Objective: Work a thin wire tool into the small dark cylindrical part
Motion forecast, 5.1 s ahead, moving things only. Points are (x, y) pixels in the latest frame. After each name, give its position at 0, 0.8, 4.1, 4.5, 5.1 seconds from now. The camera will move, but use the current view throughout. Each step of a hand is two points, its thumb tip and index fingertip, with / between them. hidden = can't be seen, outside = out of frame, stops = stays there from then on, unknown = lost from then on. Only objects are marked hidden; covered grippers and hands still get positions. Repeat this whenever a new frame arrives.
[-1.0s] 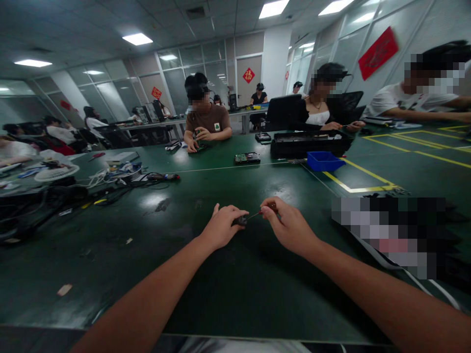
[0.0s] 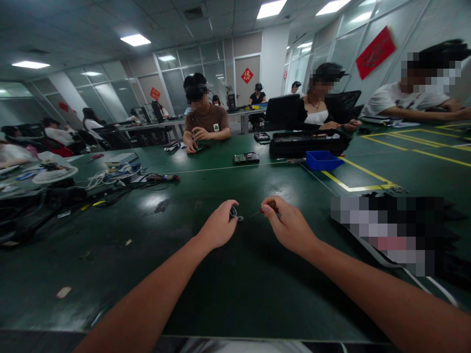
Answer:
small dark cylindrical part: (234, 213) (207, 196) hidden hidden (216, 201)
left hand: (237, 217)/(239, 205) (217, 194)/(219, 192) unknown

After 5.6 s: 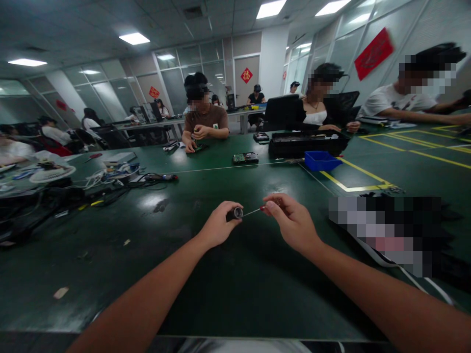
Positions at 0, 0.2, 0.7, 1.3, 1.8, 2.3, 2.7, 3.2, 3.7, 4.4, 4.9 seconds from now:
thin metal tool with red handle: (258, 210) (258, 207) (259, 206) (256, 211) (248, 227) (257, 208) (259, 207) (259, 205) (256, 210) stops
right hand: (267, 203)/(262, 202) (266, 203)/(261, 201) (266, 202)/(262, 201) (259, 213)/(258, 210) (249, 240)/(248, 236) (263, 203)/(262, 203) (267, 196)/(267, 202) (263, 199)/(265, 206) (259, 209)/(263, 212) (261, 210)/(256, 206) (262, 207)/(260, 207)

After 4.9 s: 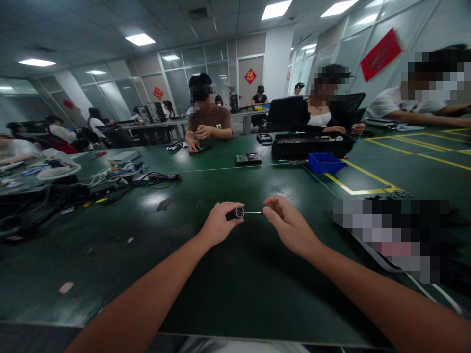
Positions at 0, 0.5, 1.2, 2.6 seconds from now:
small dark cylindrical part: (236, 213) (235, 213) (237, 214) (255, 234)
thin metal tool with red handle: (259, 213) (258, 214) (259, 213) (267, 201)
left hand: (241, 220)/(245, 207) (241, 219)/(244, 207) (242, 221)/(246, 208) (263, 243)/(262, 230)
right hand: (265, 208)/(263, 208) (264, 209)/(261, 212) (267, 205)/(262, 209) (281, 191)/(277, 195)

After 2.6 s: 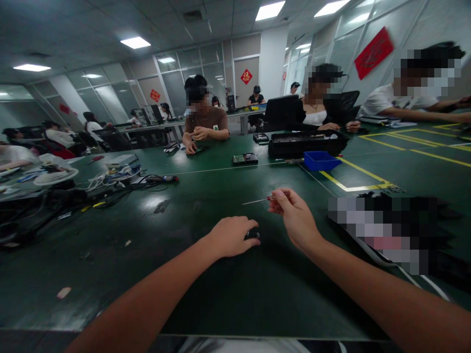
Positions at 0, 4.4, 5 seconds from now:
small dark cylindrical part: (252, 233) (102, 205) (233, 204)
thin metal tool with red handle: (263, 200) (256, 210) (262, 219)
left hand: (260, 242)/(259, 229) (116, 200)/(118, 191) (235, 210)/(237, 196)
right hand: (276, 190)/(273, 194) (264, 196)/(263, 204) (264, 197)/(266, 207)

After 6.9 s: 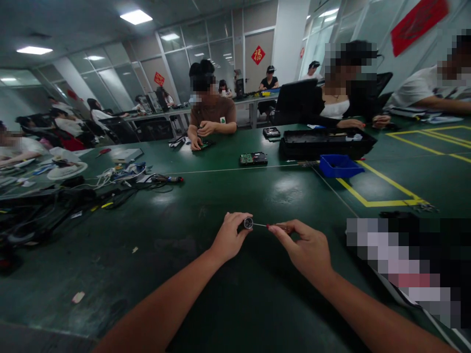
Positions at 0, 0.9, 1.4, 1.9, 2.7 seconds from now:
right hand: (272, 228)/(273, 231) (271, 230)/(268, 225) (276, 225)/(268, 217) (282, 210)/(277, 215) (274, 219)/(270, 220)

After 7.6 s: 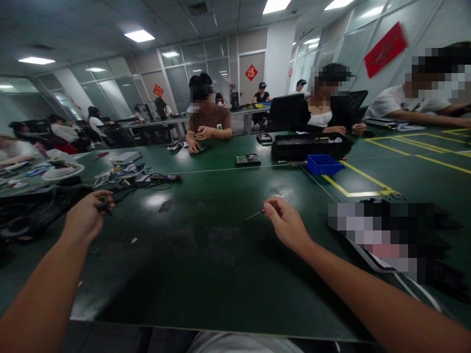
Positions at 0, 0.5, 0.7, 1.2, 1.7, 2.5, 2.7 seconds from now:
small dark cylindrical part: (104, 205) (223, 203) (239, 210) (237, 212) stops
left hand: (108, 205)/(111, 197) (222, 203)/(229, 199) (240, 216)/(243, 202) (239, 219)/(244, 206) stops

